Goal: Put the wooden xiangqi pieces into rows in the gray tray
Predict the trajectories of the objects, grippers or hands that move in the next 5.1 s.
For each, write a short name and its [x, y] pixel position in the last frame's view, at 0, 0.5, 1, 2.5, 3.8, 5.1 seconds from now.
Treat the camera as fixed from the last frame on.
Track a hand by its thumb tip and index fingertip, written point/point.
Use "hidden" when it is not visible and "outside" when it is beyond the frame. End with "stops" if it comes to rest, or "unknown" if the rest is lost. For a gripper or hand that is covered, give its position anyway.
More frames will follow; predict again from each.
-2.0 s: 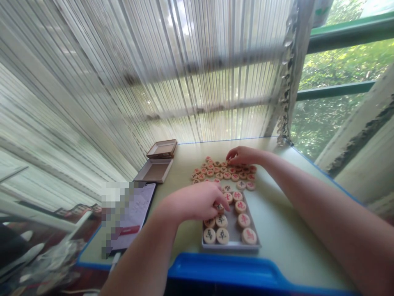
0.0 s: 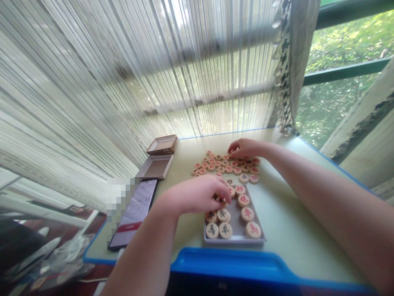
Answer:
left hand: [223, 205]/[232, 208] [228, 217]/[231, 213] [226, 213]/[233, 212] [208, 162]/[208, 164] [239, 176]/[240, 162] [239, 176]/[238, 175]
right hand: [231, 157]/[229, 155] [231, 157]/[229, 155] [231, 157]/[229, 154] [232, 160]/[227, 157] [239, 176]/[236, 165] [239, 179]/[235, 167]

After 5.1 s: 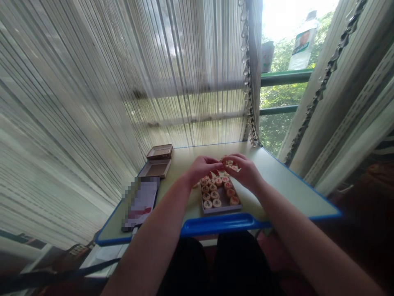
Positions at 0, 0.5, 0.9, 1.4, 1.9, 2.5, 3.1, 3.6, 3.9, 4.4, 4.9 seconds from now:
round wooden xiangqi piece with red character: [222, 164] [224, 185] [221, 188] stops
left hand: [224, 165]/[224, 167] [215, 164]/[212, 167] [215, 164]/[211, 168] [217, 165]/[213, 169] [218, 165]/[213, 169] [219, 166]/[214, 169] [220, 167]/[214, 170] [221, 169]/[215, 170] [219, 167]/[214, 169] [198, 163]/[199, 161] [199, 164]/[202, 164]
right hand: [224, 167]/[221, 161] [224, 188]/[223, 185] [224, 194]/[223, 193] [224, 194]/[226, 193] [225, 194]/[222, 193] [224, 192]/[221, 190] [223, 190]/[220, 189] [224, 191]/[222, 190] [223, 189]/[222, 188] [223, 168]/[219, 168] [213, 161]/[211, 158]

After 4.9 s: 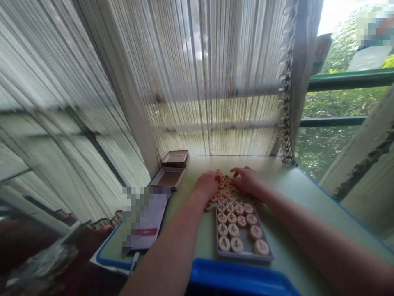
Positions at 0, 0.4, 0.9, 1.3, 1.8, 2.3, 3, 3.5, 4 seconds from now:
left hand: [216, 178]/[220, 178] [215, 179]/[221, 175] [208, 176]/[216, 171] [212, 176]/[220, 173] [213, 179]/[219, 176] [215, 180]/[221, 177] [233, 180]/[231, 179] [227, 179]/[224, 183] [235, 192]/[234, 189]
right hand: [233, 176]/[230, 171] [237, 179]/[233, 176] [246, 175]/[243, 174] [239, 186]/[235, 185] [239, 190]/[235, 188] [238, 189]/[238, 187] [232, 183]/[231, 178] [237, 189]/[236, 186] [245, 223]/[243, 215]

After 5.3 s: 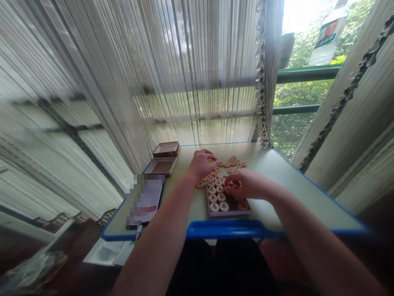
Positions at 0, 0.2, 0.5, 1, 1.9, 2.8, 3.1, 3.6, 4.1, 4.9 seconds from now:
round wooden xiangqi piece with red character: hidden hidden hidden hidden hidden hidden [230, 170] [229, 169] [230, 174] [233, 204]
left hand: [218, 161]/[217, 161] [219, 162]/[218, 162] [213, 161]/[212, 161] [215, 168]/[218, 167] [206, 172]/[213, 167] [210, 167]/[210, 166] [211, 170]/[212, 170] [207, 164]/[212, 161] [211, 159]/[218, 155] [200, 168]/[197, 156]
right hand: [231, 191]/[226, 189] [231, 191]/[227, 190] [233, 183]/[229, 184] [237, 171]/[233, 171] [239, 165]/[230, 162] [243, 171]/[238, 166] [230, 171]/[229, 170] [228, 172]/[228, 170] [232, 180]/[232, 175] [235, 211]/[236, 206]

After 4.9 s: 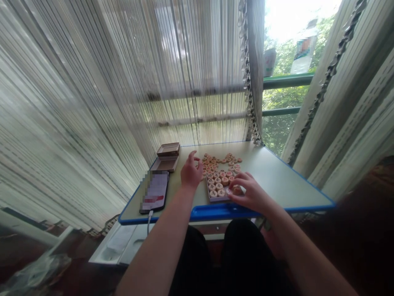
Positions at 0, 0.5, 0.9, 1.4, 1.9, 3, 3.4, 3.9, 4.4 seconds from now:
left hand: [200, 162]/[196, 152] [202, 161]/[198, 153] [202, 162]/[200, 154] [202, 162]/[202, 155] [202, 163]/[202, 156] [208, 156]/[212, 156] [210, 163]/[213, 165] [213, 163]/[215, 164] [215, 164]/[216, 166]
right hand: [230, 194]/[230, 191] [229, 193]/[230, 189] [228, 194]/[230, 190] [228, 194]/[230, 190] [230, 197]/[228, 191] [222, 164]/[214, 167] [222, 166]/[217, 169] [224, 164]/[222, 164] [228, 171]/[223, 169]

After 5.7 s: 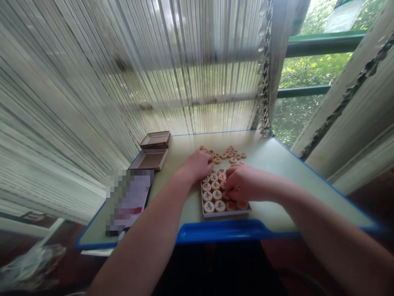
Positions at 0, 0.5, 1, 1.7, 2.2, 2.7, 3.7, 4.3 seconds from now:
small round wooden xiangqi piece: hidden hidden hidden hidden [211, 157] [222, 156] [225, 169] [243, 182]
left hand: [213, 164]/[212, 166] [214, 165]/[212, 167] [213, 163]/[212, 164] [212, 162]/[209, 159] [212, 160]/[213, 159] [222, 155]/[219, 147] [227, 169]/[229, 166] [247, 181]/[246, 177]

